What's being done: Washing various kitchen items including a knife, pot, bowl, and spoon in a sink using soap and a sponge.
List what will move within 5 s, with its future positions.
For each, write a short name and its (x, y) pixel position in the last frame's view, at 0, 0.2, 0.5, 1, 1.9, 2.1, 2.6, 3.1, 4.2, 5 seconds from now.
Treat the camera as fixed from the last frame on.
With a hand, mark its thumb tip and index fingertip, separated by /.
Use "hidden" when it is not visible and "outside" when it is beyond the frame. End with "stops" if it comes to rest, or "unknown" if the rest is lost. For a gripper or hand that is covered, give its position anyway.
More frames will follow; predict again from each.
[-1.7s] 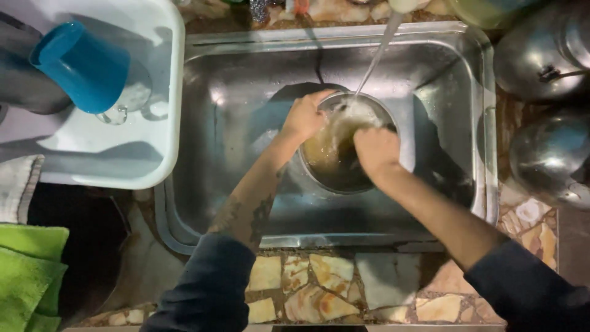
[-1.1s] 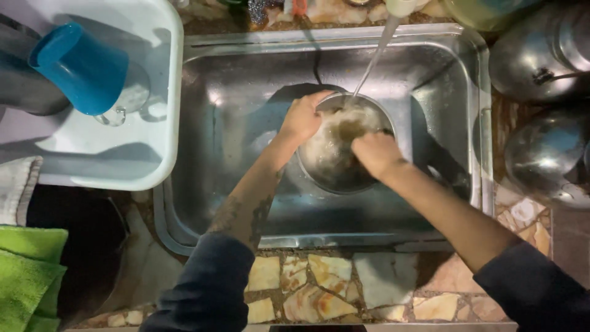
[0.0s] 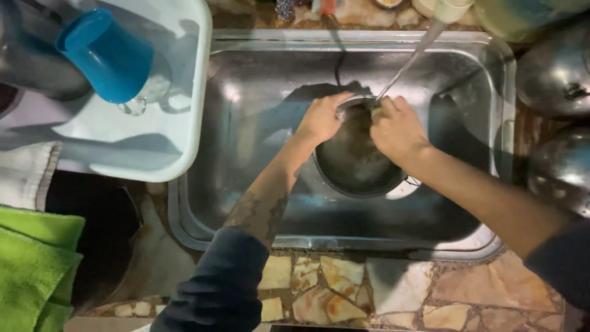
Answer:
dark red metal pot: (361, 147) (360, 146) (362, 146) (359, 146) (362, 140) (354, 146) (385, 154) (383, 126) (368, 121) (352, 114)
yellow and green sponge: (376, 113) (353, 135) (321, 165) (329, 175) (371, 78) (374, 80) (389, 96) (431, 87) (366, 76) (394, 99)
left hand: (337, 114)/(351, 91) (339, 114)/(350, 93) (337, 115)/(349, 95) (334, 112)/(348, 93) (401, 183)/(395, 157) (389, 180)/(389, 164) (361, 132)/(369, 120) (340, 122)/(355, 103) (342, 113)/(365, 101) (366, 135)/(362, 130)
right hand: (378, 135)/(383, 133) (391, 164)/(393, 161) (329, 186)/(329, 170) (344, 193)/(343, 189) (368, 73)/(367, 59) (367, 78)/(355, 57) (370, 86)/(367, 84) (411, 68)/(387, 67) (377, 98)/(363, 63) (391, 77)/(373, 78)

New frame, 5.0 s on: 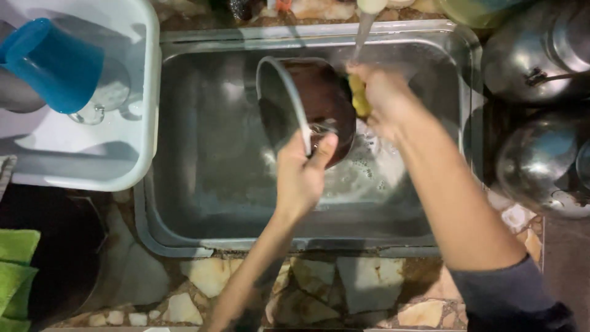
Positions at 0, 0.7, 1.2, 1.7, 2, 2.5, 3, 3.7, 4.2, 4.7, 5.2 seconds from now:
dark red metal pot: (307, 113) (339, 126) (339, 118) (339, 118) (342, 112) (346, 129) (345, 128) (344, 128) (346, 125) stops
yellow and green sponge: (357, 95) (314, 86) (327, 90) (338, 93) (307, 93) (321, 116) (335, 140) (331, 160) (348, 106) (311, 137) (323, 158)
left hand: (320, 133)/(319, 129) (347, 168)/(354, 157) (320, 52)/(346, 49) (305, 85)/(304, 71) (271, 85)/(303, 75) (307, 99)/(310, 79) (307, 102)/(311, 81) (310, 100)/(314, 81) (312, 99)/(314, 79) (309, 93)/(314, 75) (307, 88)/(314, 76)
right hand: (351, 73)/(335, 75) (314, 76)/(307, 74) (348, 80)/(328, 59) (332, 90)/(339, 78) (305, 95)/(300, 97) (345, 166)/(346, 167) (339, 137)/(334, 122) (342, 157)/(327, 156) (346, 126)/(350, 122) (309, 132)/(303, 131) (325, 149)/(325, 150)

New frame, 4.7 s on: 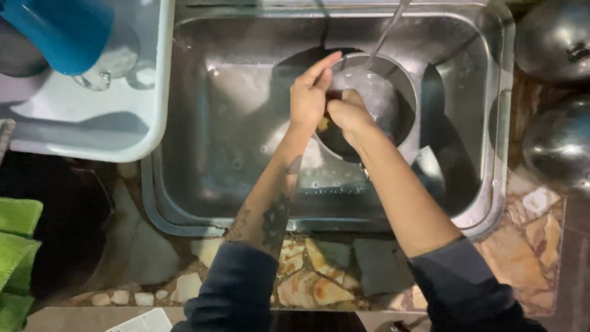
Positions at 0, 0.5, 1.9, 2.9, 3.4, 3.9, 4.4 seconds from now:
yellow and green sponge: (325, 120) (338, 142) (313, 111) (372, 54) (369, 161) (310, 100) (361, 162)
left hand: (328, 70)/(335, 50) (326, 64)/(334, 52) (320, 63)/(333, 54) (323, 91)/(312, 70) (322, 92)/(308, 60) (341, 52)/(343, 57) (350, 71)/(364, 61)
right hand: (324, 113)/(317, 113) (341, 133)/(341, 134) (315, 122)/(310, 105) (370, 67)/(376, 63) (373, 134)/(383, 149) (315, 80)/(323, 89) (374, 171)/(364, 152)

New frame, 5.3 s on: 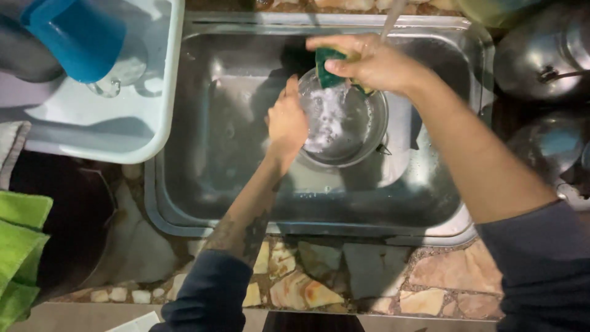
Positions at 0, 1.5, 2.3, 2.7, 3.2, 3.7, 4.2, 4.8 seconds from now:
dark red metal pot: (337, 117) (336, 114) (366, 143) (372, 133) (366, 101) (343, 133) (351, 133) (355, 114)
yellow and green sponge: (337, 70) hidden hidden outside stops
left hand: (297, 106)/(295, 78) (295, 98)/(295, 84) (313, 137)/(317, 131) (337, 143)/(338, 132) (318, 135)/(305, 119) (366, 96)/(367, 77) (368, 84)/(380, 69) (367, 153)/(370, 142)
right hand: (331, 60)/(319, 38) (404, 51)/(414, 42) (379, 103)/(401, 111) (372, 86)/(404, 93) (405, 120)/(431, 85) (388, 127)/(379, 92) (390, 123)/(394, 85) (404, 121)/(405, 80)

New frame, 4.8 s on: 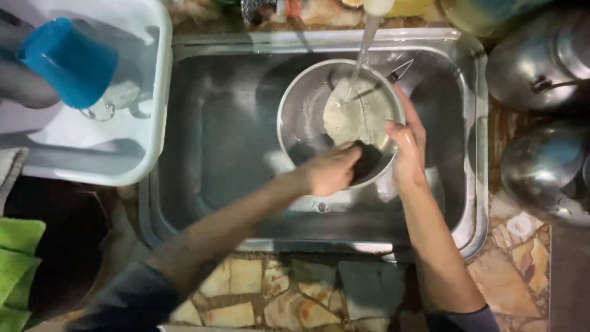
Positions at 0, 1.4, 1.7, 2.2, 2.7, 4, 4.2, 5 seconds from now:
dark red metal pot: (340, 124) (349, 112) (360, 121) (361, 124) (360, 113) (368, 84) (361, 87) (366, 85)
left hand: (357, 161)/(361, 149) (347, 117)/(357, 83) (354, 155)/(357, 142) (387, 182)/(390, 148) (363, 179)/(361, 169) (287, 91)/(304, 77) (285, 86)/(286, 68) (274, 76)/(296, 67)
right hand: (388, 129)/(389, 87) (391, 129)/(413, 82) (401, 134)/(420, 87) (399, 129)/(414, 80) (397, 105)/(409, 69) (434, 79)/(428, 59) (433, 78)/(407, 68) (448, 68)/(420, 61)

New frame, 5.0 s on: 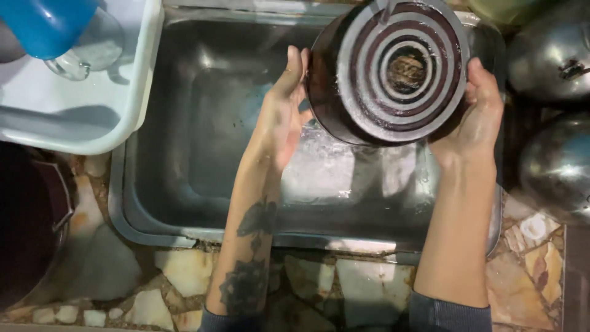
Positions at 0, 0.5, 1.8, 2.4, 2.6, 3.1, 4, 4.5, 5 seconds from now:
dark red metal pot: (389, 74) (363, 77) (388, 86) (384, 77) (392, 79) (346, 68) (375, 82) (358, 75) (368, 72)
left hand: (291, 51)/(311, 51) (268, 54)/(320, 59) (320, 56)/(334, 35) (297, 56)/(316, 32) (300, 57)/(320, 52) (286, 46)/(299, 61) (304, 63)/(300, 40) (270, 47)/(297, 52) (252, 35)/(284, 28)
right hand: (481, 59)/(448, 53) (468, 69)/(450, 43) (468, 69)/(447, 57) (475, 62)/(461, 52) (487, 60)/(457, 49) (424, 69)/(395, 72) (454, 97)/(442, 73) (435, 74)/(422, 43) (450, 61)/(420, 57)

